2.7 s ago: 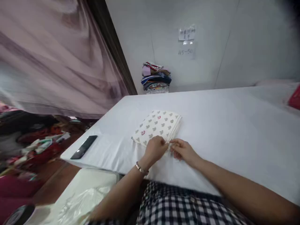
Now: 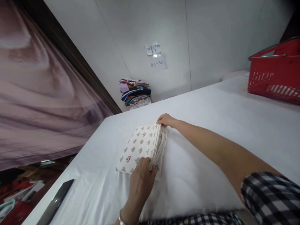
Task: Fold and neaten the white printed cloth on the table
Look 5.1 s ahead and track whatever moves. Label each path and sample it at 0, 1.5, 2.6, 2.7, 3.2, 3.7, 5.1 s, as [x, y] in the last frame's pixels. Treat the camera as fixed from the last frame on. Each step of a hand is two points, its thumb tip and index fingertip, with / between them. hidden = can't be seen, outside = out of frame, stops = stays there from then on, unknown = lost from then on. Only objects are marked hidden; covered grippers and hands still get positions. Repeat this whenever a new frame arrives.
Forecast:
folded white mushroom-print cloth: [143, 148] [144, 147] [144, 148] [144, 148] [143, 148] [144, 148] [162, 144]
left hand: [150, 166]/[151, 163] [159, 175]/[157, 164] [156, 176]/[158, 163] [155, 175]/[157, 160] [150, 168]/[149, 157] [150, 178]/[155, 160] [131, 143]/[138, 138]

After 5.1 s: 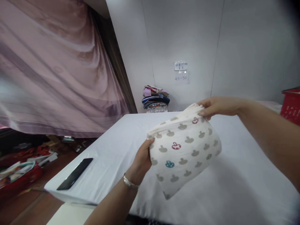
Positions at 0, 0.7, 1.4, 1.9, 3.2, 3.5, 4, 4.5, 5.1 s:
folded white mushroom-print cloth: [183, 149] [179, 159] [179, 161] [178, 160] [176, 162] [176, 161] [175, 159] [175, 162] [175, 159]
left hand: [155, 139]/[160, 138] [154, 145]/[150, 140] [152, 142]/[152, 143] [157, 142]/[157, 141] [155, 142]/[154, 145] [155, 143]/[153, 142] [155, 140]/[157, 142] [154, 142]/[155, 146] [153, 142]/[155, 144]
right hand: [198, 116]/[194, 114] [181, 135]/[180, 130] [178, 131]/[177, 130] [177, 134]/[176, 135] [173, 131]/[175, 130] [174, 129]/[174, 126] [174, 128]/[173, 123] [171, 130]/[174, 129] [195, 143]/[193, 140]

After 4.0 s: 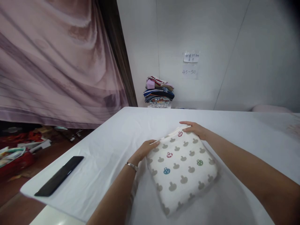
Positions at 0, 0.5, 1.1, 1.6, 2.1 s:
folded white mushroom-print cloth: [182, 167] [181, 170] [181, 167] [180, 161] [184, 157]
left hand: [160, 142]/[161, 144] [158, 145]/[158, 149] [157, 144]/[158, 146] [156, 144]/[158, 146] [162, 154]/[167, 152]
right hand: [183, 130]/[180, 123] [178, 131]/[179, 129] [208, 151]/[203, 146] [211, 142]/[213, 134] [209, 149]/[203, 151]

